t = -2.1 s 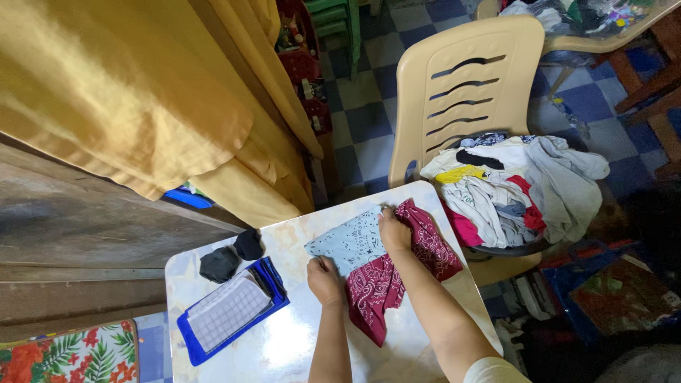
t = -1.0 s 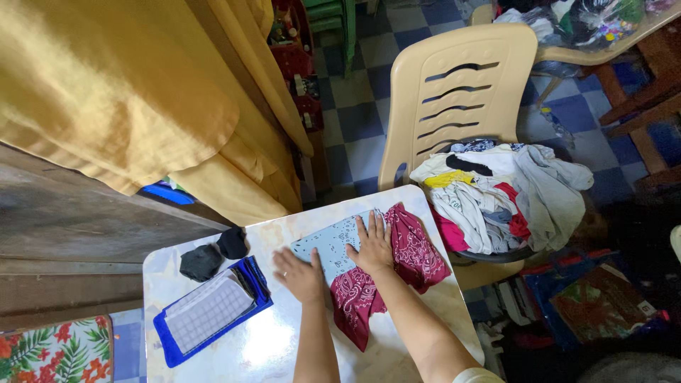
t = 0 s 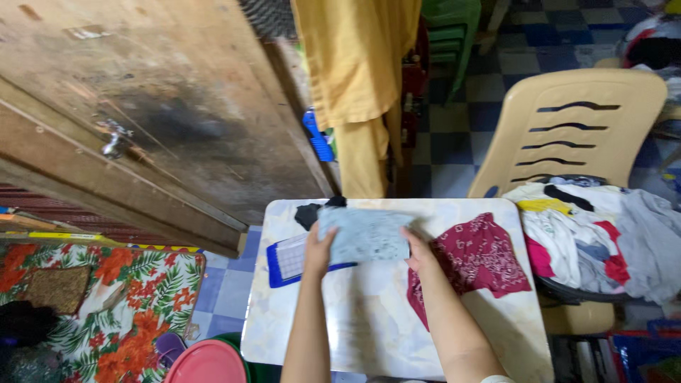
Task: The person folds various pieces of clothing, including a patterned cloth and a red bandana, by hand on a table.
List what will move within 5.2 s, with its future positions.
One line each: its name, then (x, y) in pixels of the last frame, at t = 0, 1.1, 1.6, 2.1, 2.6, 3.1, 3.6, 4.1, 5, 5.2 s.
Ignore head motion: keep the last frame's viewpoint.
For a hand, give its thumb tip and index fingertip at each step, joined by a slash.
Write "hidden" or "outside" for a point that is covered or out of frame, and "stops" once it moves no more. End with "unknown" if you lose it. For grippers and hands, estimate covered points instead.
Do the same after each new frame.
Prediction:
light blue patterned cloth: (365, 236) (292, 249) (295, 251) (294, 267) stops
red paisley bandana: (468, 263) (468, 263) (468, 263) (456, 262) (443, 246) (426, 239) (426, 247) (436, 253) (413, 211) (418, 200)
left hand: (335, 230)/(331, 221) (298, 255)/(287, 241) (279, 254)/(255, 250) (402, 278)/(400, 271) (390, 234)/(388, 235) (350, 217)/(348, 207) (446, 218)/(437, 205) (450, 216)/(445, 208) (398, 185)/(401, 176) (390, 207)/(379, 195)
right hand: (402, 226)/(395, 224) (309, 250)/(314, 231) (317, 252)/(339, 228) (482, 262)/(488, 257) (486, 281)/(497, 267) (586, 206)/(564, 202) (467, 203)/(470, 195) (474, 169)/(473, 172) (452, 218)/(456, 209) (475, 180)/(464, 175)

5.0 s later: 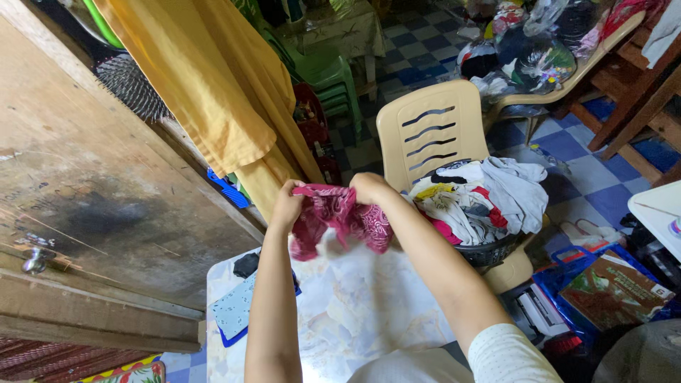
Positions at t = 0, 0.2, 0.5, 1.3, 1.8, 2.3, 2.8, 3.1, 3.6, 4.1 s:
red paisley bandana: (336, 216) (337, 206) (326, 208) (340, 202) (326, 208) (320, 233) (325, 203) (332, 210) (336, 218) (355, 216)
left hand: (304, 193)/(305, 186) (307, 214)/(296, 208) (289, 186)/(293, 184) (311, 198)/(323, 198) (287, 185)/(297, 191) (284, 188)/(291, 200) (257, 200)/(268, 207) (247, 212)/(256, 213) (241, 225)/(250, 231) (295, 192)/(298, 189)
right hand: (354, 205)/(356, 198) (357, 170)/(349, 169) (345, 194)/(337, 193) (355, 184)/(357, 174) (351, 182)/(343, 191) (313, 245)/(315, 245) (392, 170)/(387, 171) (396, 170)/(392, 171) (402, 176)/(396, 177) (378, 171)/(376, 167)

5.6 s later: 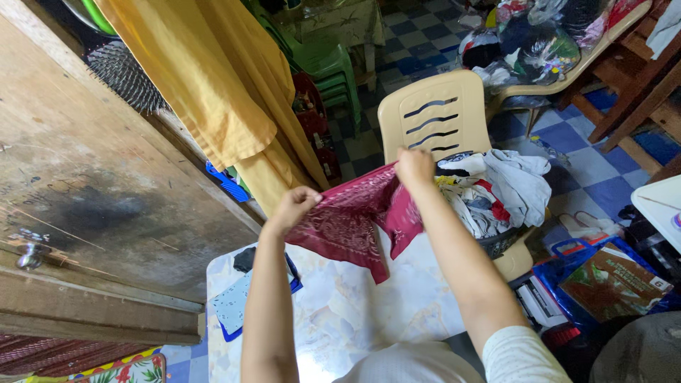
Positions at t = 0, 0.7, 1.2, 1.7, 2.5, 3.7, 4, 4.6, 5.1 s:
red paisley bandana: (353, 216) (335, 169) (350, 210) (377, 252) (374, 243) (354, 195) (346, 209) (345, 190) (363, 229)
left hand: (318, 197)/(319, 199) (213, 167)/(208, 165) (269, 233)/(270, 231) (297, 268)/(298, 269) (297, 238)/(292, 238) (301, 206)/(300, 205) (287, 197)/(293, 194) (298, 194)/(299, 190) (307, 193)/(304, 194)
right hand: (402, 160)/(403, 158) (437, 89)/(436, 78) (428, 180)/(430, 185) (442, 220)/(444, 220) (435, 185)/(438, 187) (376, 167)/(375, 153) (368, 169)/(364, 156) (371, 177)/(366, 163) (381, 178)/(383, 159)

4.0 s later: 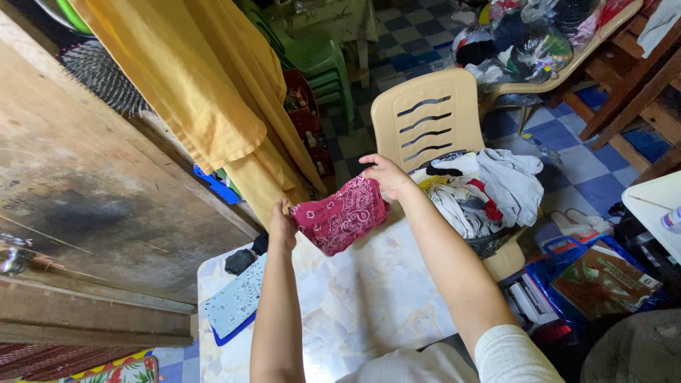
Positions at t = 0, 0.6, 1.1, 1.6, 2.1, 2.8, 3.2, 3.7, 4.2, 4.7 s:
red paisley bandana: (340, 215) (339, 195) (357, 234) (354, 222) stops
left hand: (281, 203)/(287, 199) (292, 199)/(293, 195) (301, 198)/(298, 198) (330, 235)/(320, 241) (344, 256)/(337, 261) (342, 261)/(337, 255) (345, 266)/(338, 252) (336, 260)/(333, 255) (335, 231)/(333, 228) (322, 250)/(321, 255)
right hand: (363, 175)/(359, 162) (365, 182)/(360, 168) (376, 183)/(378, 164) (382, 208)/(382, 209) (385, 239)/(393, 236) (395, 242)/(400, 237) (395, 245)/(399, 233) (395, 241)/(391, 236) (378, 239)/(376, 235) (386, 241)/(382, 235)

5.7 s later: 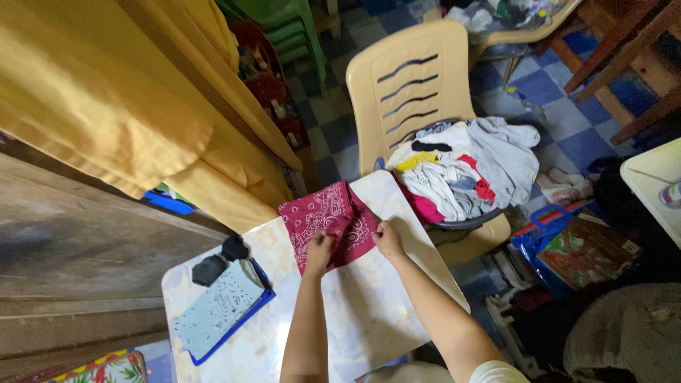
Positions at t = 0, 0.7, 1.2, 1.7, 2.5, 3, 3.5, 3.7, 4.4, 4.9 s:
red paisley bandana: (330, 226) (293, 240) (307, 253) (307, 258) (300, 254) (325, 236) (329, 211) (342, 204) (319, 250) (319, 222)
left hand: (331, 236)/(331, 231) (277, 199)/(282, 199) (292, 212)/(298, 208) (273, 205)/(291, 207) (281, 213)/(284, 202) (288, 234)/(282, 229) (293, 232)/(283, 236) (280, 222)/(274, 230) (260, 234)/(255, 230) (287, 261)/(296, 255)
right hand: (371, 230)/(377, 227) (316, 224)/(301, 218) (301, 221)/(295, 197) (297, 223)/(301, 215) (286, 213)/(286, 202) (303, 187)/(302, 169) (328, 169)/(318, 159) (350, 156)/(343, 146) (348, 196)/(341, 189) (366, 244)/(364, 243)

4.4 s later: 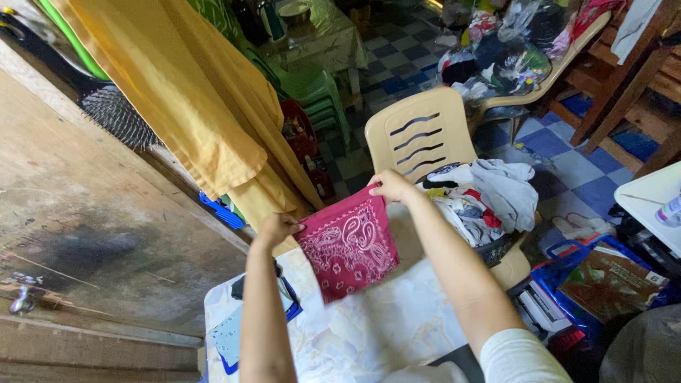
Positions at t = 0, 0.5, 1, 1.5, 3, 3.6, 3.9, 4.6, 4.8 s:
red paisley bandana: (348, 245) (348, 230) (361, 252) (361, 252) (362, 247) (363, 245) (363, 254) (363, 250) (364, 248)
left hand: (301, 231)/(296, 228) (321, 262)/(328, 258) (348, 269)/(347, 269) (354, 251)/(344, 239) (326, 230)/(327, 233) (339, 264)/(341, 265) (338, 266)/(333, 270) (339, 258)/(334, 264) (339, 256)/(333, 261)
right hand: (371, 200)/(365, 195) (389, 249)/(388, 248) (386, 263)/(388, 258) (363, 246)/(359, 232) (379, 219)/(382, 216) (390, 246)/(388, 241) (391, 244)/(394, 242) (391, 240)/(396, 238) (389, 235)/(396, 233)

